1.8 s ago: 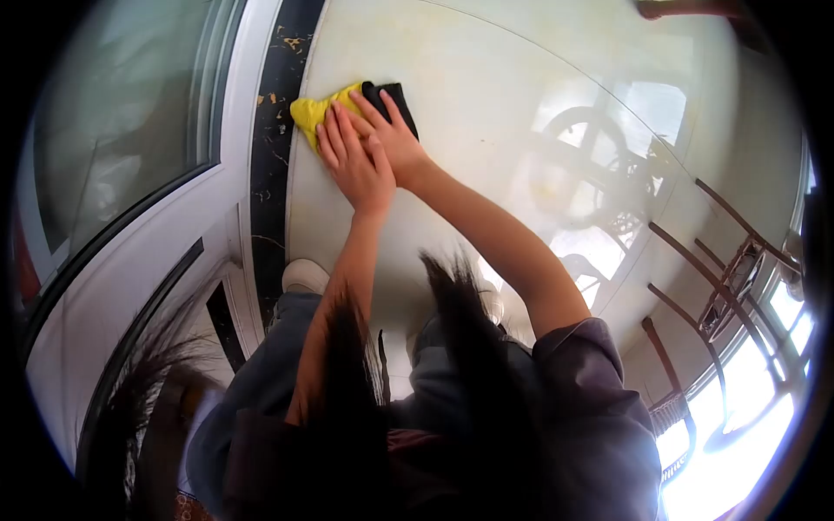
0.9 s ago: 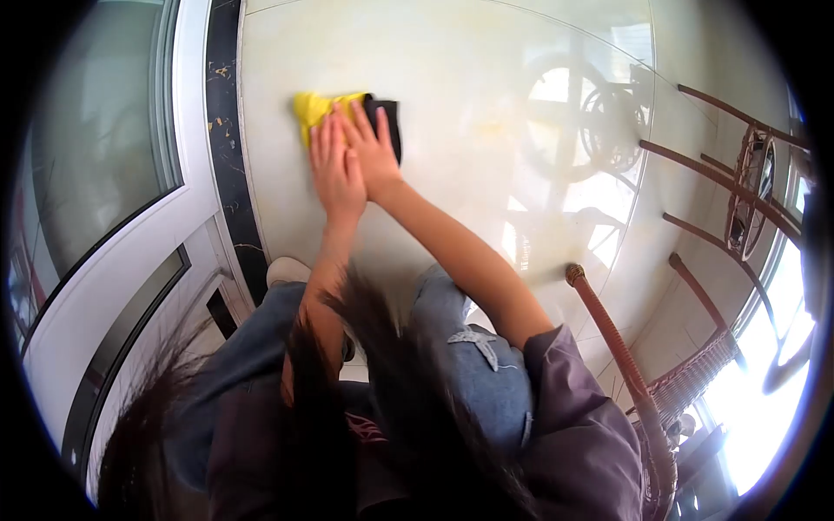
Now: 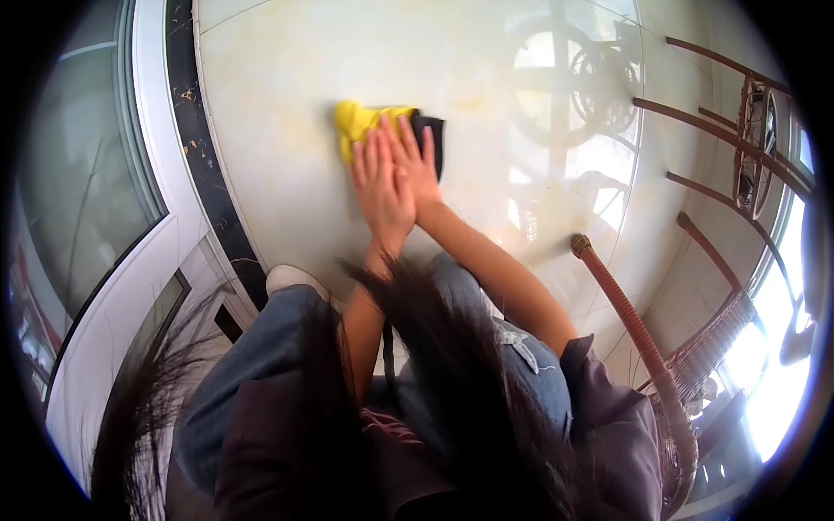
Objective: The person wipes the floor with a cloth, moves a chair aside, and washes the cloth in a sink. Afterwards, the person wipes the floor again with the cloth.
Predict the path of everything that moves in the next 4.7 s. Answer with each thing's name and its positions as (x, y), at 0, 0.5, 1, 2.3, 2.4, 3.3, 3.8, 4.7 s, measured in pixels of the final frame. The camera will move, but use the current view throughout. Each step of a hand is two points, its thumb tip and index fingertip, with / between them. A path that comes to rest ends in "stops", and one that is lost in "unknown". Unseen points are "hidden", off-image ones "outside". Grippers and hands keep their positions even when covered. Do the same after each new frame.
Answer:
yellow and black cloth: (390, 137) (498, 157) (356, 177) (268, 141) (309, 169) (283, 30) (245, 144) (566, 163)
left hand: (403, 166)/(381, 134) (509, 200)/(506, 163) (369, 210)/(346, 183) (255, 173)/(250, 125) (309, 197)/(295, 152) (272, 29)/(266, 5) (239, 166)/(225, 141) (407, 203)/(425, 176)
right hand: (383, 167)/(378, 131) (474, 184)/(479, 152) (360, 215)/(341, 183) (290, 166)/(251, 163) (336, 192)/(298, 187) (257, 74)/(257, 38) (256, 179)/(235, 158) (577, 193)/(554, 168)

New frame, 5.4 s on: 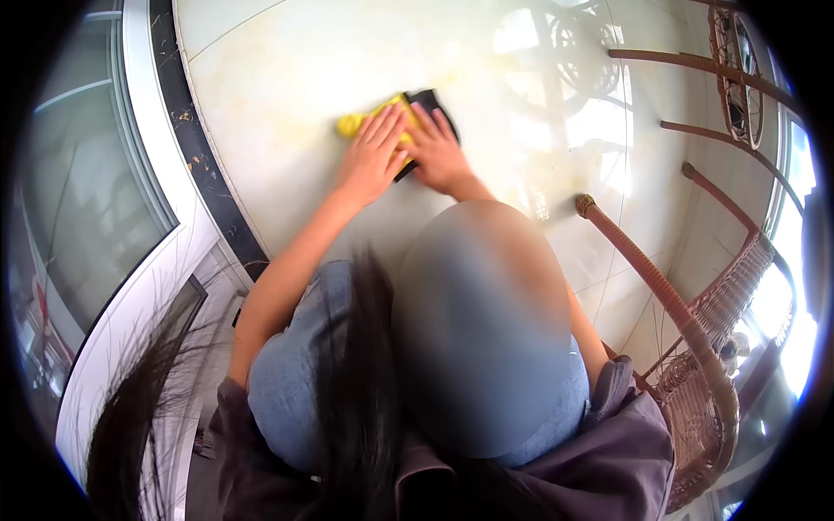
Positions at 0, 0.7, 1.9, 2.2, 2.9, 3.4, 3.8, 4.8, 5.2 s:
yellow and black cloth: (400, 128) (346, 189) (363, 152) (357, 153) (340, 121) (346, 113) (352, 126) (312, 155) (252, 143)
left hand: (405, 151)/(405, 111) (375, 143)/(385, 119) (332, 169)/(345, 150) (330, 156)/(321, 134) (254, 147)/(266, 137) (274, 180)/(283, 161) (287, 178)/(284, 163) (274, 165)/(269, 156) (253, 158)/(272, 133)
right hand: (416, 165)/(392, 140) (363, 205)/(335, 199) (411, 121)/(388, 129) (395, 144)/(380, 134) (457, 85)/(441, 74) (463, 114)/(445, 101) (433, 109)/(444, 103) (320, 147)/(316, 142) (263, 221)/(254, 188)

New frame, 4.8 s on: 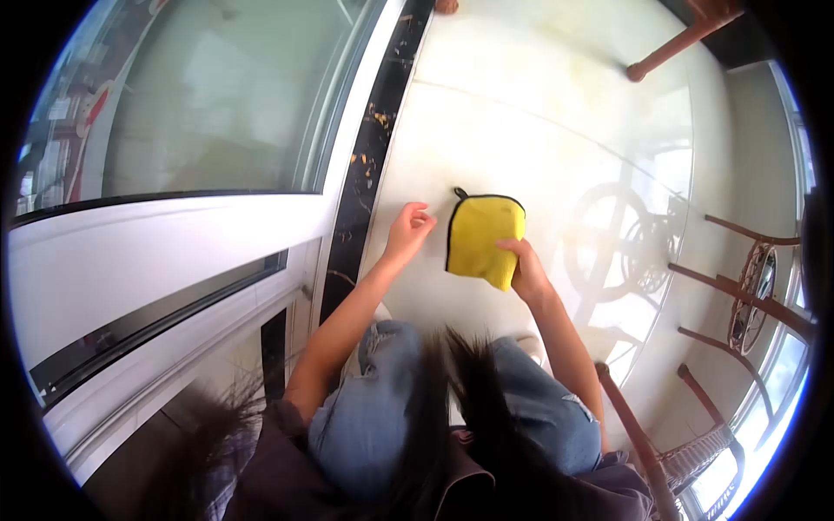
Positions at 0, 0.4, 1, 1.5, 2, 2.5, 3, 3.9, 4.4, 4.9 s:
yellow and black cloth: (485, 240) (479, 206) (394, 101) outside outside (397, 98) (377, 197) (363, 284) (471, 263) (480, 273)
left hand: (437, 221)/(428, 209) (470, 214)/(478, 205) (402, 91)/(397, 97) outside (411, 6)/outside (378, 114)/(398, 87) (359, 202)/(371, 180) (347, 291)/(355, 272) (452, 263)/(465, 252) (450, 264)/(455, 263)
right hand: (500, 240)/(489, 232) (460, 263)/(462, 235) (501, 113)/(513, 88) (498, 101)/(513, 80) (498, 102)/(512, 80) (496, 103)/(509, 81) (493, 141)/(490, 107) (467, 266)/(461, 251) (512, 271)/(482, 251) (507, 280)/(497, 264)

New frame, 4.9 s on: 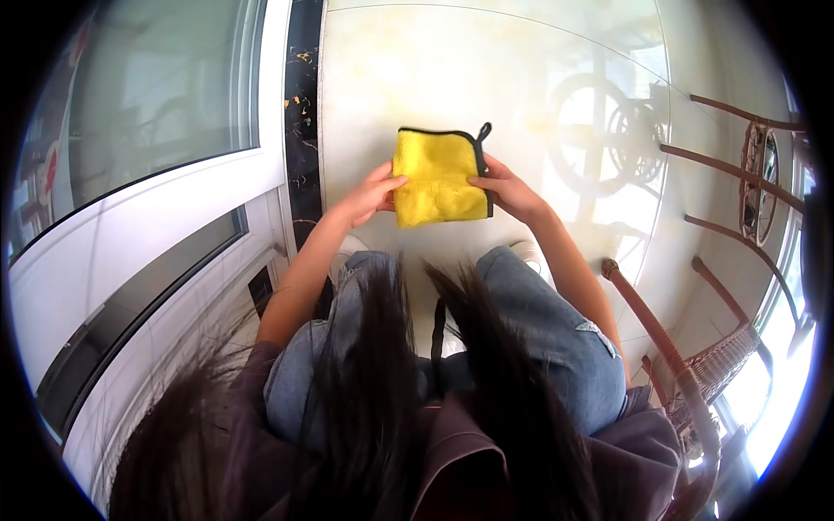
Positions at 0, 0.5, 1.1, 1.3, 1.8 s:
yellow and black cloth: (440, 177) (447, 173) (509, 109) (536, 67) (386, 215)
left hand: (404, 175)/(413, 174) (438, 180)/(419, 167) (456, 155)/(462, 130) (409, 125)/(408, 106) (361, 101)/(369, 94)
right hand: (471, 178)/(459, 164) (491, 157)/(450, 173) (508, 99)/(514, 95) (526, 65)/(540, 54) (397, 227)/(372, 220)

